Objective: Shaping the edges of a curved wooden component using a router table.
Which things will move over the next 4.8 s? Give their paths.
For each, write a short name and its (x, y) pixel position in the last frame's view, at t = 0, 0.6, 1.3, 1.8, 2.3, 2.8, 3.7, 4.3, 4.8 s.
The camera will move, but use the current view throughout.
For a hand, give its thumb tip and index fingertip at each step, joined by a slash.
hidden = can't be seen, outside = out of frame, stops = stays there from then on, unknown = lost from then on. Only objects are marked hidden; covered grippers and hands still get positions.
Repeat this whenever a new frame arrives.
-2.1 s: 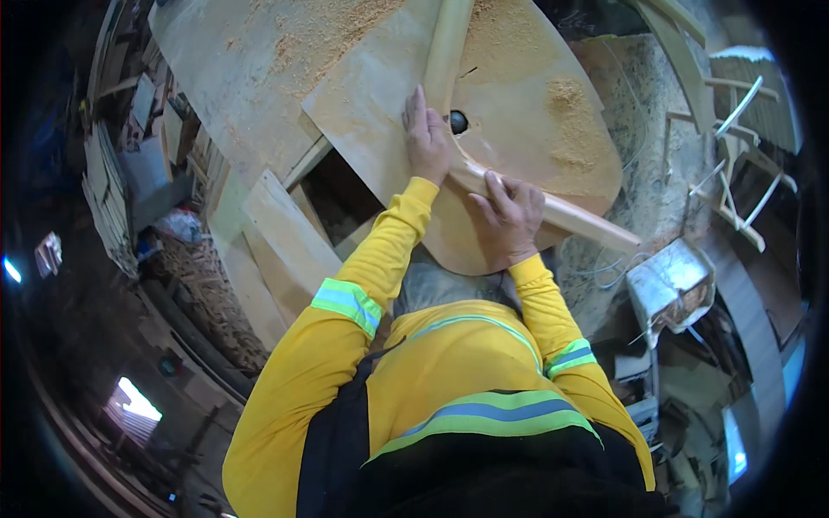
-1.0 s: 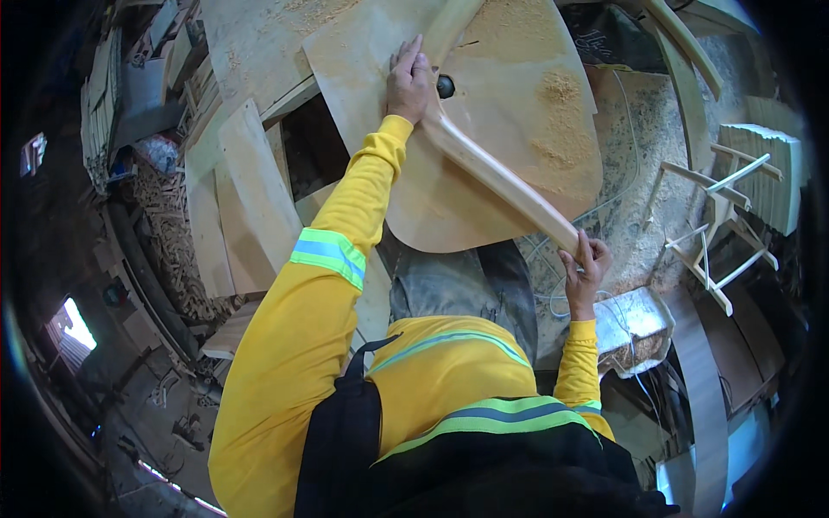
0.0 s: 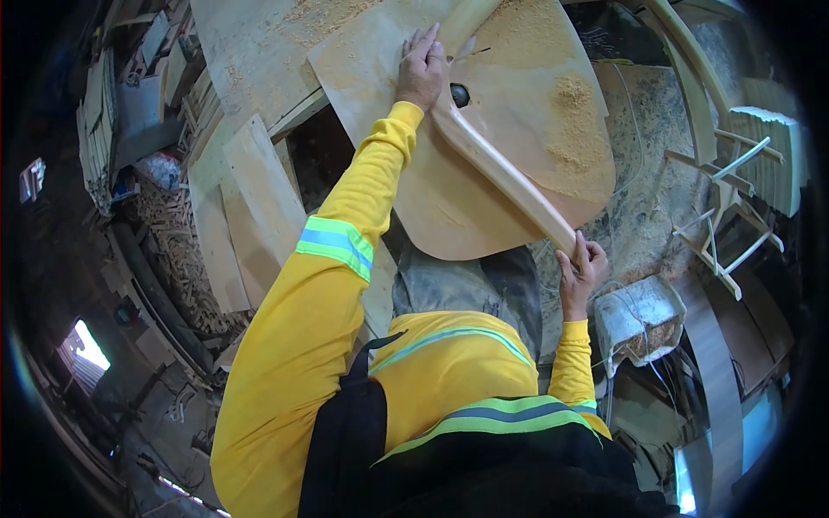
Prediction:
curved U-shaped wooden chair frame: (487, 158) (485, 155) (475, 148) (466, 140) (460, 131) (451, 121) (450, 120) (442, 104) (446, 127)
left hand: (437, 44)/(437, 25) (444, 37)/(446, 18) (443, 29)/(447, 11) (443, 22)/(445, 5) (437, 13)/outside (429, 2)/outside (404, 34)/(373, 15) (461, 142)/(430, 125) (452, 149)/(423, 133)
right hand: (560, 254)/(579, 234) (544, 258)/(567, 238) (530, 256)/(555, 238) (520, 253)/(546, 235) (510, 247)/(537, 229) (501, 238)/(527, 220) (493, 227)/(520, 205) (492, 213)/(511, 190) (658, 156)/(670, 138)

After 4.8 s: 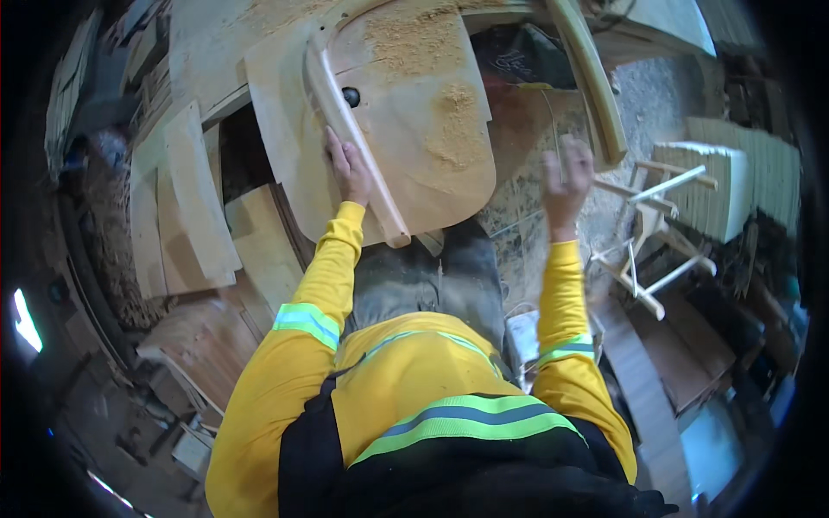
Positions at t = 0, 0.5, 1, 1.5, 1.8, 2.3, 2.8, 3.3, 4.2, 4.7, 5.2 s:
curved U-shaped wooden chair frame: (345, 124) (341, 111) (337, 99) (334, 87) (331, 81) (330, 73) (330, 66) (330, 61) (336, 65) (336, 66) (337, 74)
left hand: (346, 143)/(325, 129) (347, 140)/(327, 124) (343, 128)/(323, 111) (339, 116)/(320, 98) (337, 110)/(318, 93) (333, 98)/(316, 82) (330, 86)/(314, 72) (327, 71)/(310, 58) (323, 46)/(309, 38) (320, 35)/(309, 27) (317, 30)/(306, 23)
right hand: (545, 156)/(559, 138) (608, 121)/(611, 98) (604, 119)/(610, 97) (603, 119)/(609, 98) (601, 115)/(607, 93) (600, 111)/(606, 89) (598, 107)/(605, 86) (596, 93)/(602, 74) (593, 78)/(599, 60) (591, 73)/(599, 55) (590, 65)/(596, 49)

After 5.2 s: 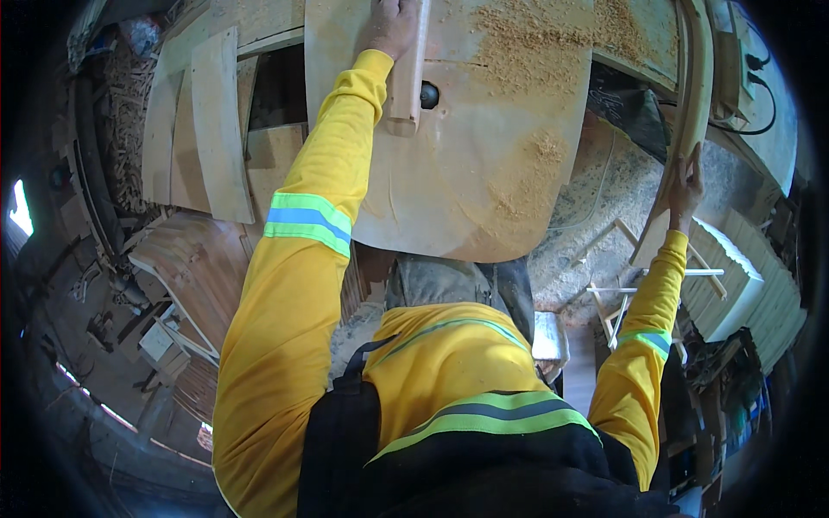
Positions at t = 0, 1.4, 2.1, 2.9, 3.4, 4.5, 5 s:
curved U-shaped wooden chair frame: (414, 47) (414, 48) (415, 46) (444, 36) (433, 47) (418, 62) (419, 64)
right hand: (681, 157)/(695, 144) (682, 146)/(701, 135) (684, 141)/(703, 131) (690, 139)/(708, 133) (686, 141)/(703, 134) (682, 151)/(701, 140) (684, 150)/(702, 138)

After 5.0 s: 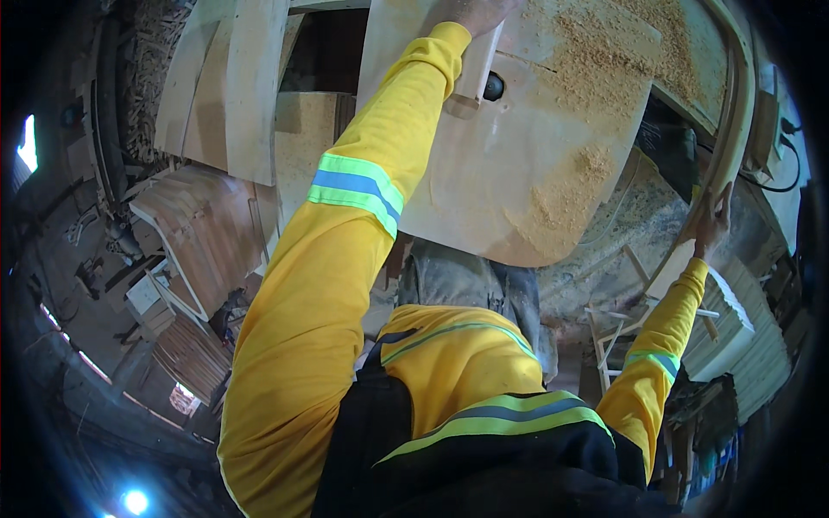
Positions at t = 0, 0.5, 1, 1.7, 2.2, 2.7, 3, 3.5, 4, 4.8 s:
curved U-shaped wooden chair frame: (481, 54) (482, 56) (480, 56) (478, 53) (476, 56) (473, 64) (475, 70) (471, 78) (483, 49) (478, 38)
left hand: outside outside outside outside outside outside (506, 4)/outside (497, 14)/outside (485, 33)/(482, 14) (462, 80)/(459, 45)
right hand: (711, 193)/(729, 186) (712, 192)/(730, 187) (711, 191)/(728, 187) (709, 193)/(728, 188) (706, 199)/(724, 193) (702, 205)/(720, 199) (700, 210)/(718, 204) stops

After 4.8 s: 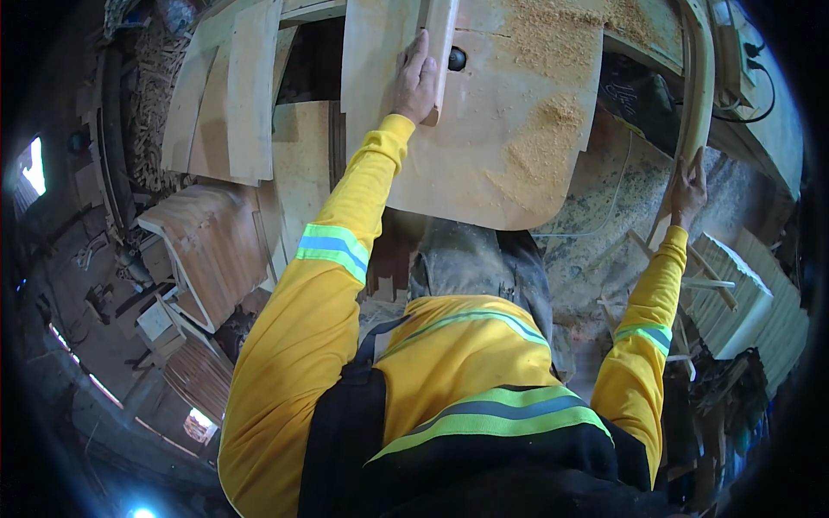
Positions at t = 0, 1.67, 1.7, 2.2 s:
left hand: (430, 62)/(424, 33) (436, 33)/(429, 9) (436, 32)/(429, 8) (440, 28)/(430, 7)
right hand: (682, 158)/(699, 149) (687, 147)/(703, 139) stops

